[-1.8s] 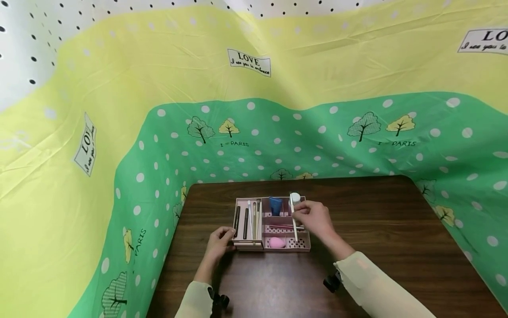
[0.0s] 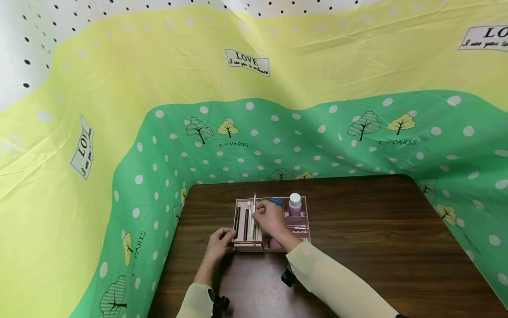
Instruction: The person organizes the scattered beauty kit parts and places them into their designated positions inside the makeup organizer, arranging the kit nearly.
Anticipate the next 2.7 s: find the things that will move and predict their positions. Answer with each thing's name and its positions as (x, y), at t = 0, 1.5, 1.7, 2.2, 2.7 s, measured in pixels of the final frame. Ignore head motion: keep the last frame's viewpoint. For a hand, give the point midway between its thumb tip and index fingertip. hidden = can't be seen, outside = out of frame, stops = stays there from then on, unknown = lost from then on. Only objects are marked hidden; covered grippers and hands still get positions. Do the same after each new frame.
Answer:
right hand: (262, 211) (260, 220) (258, 219) (259, 221) (270, 222)

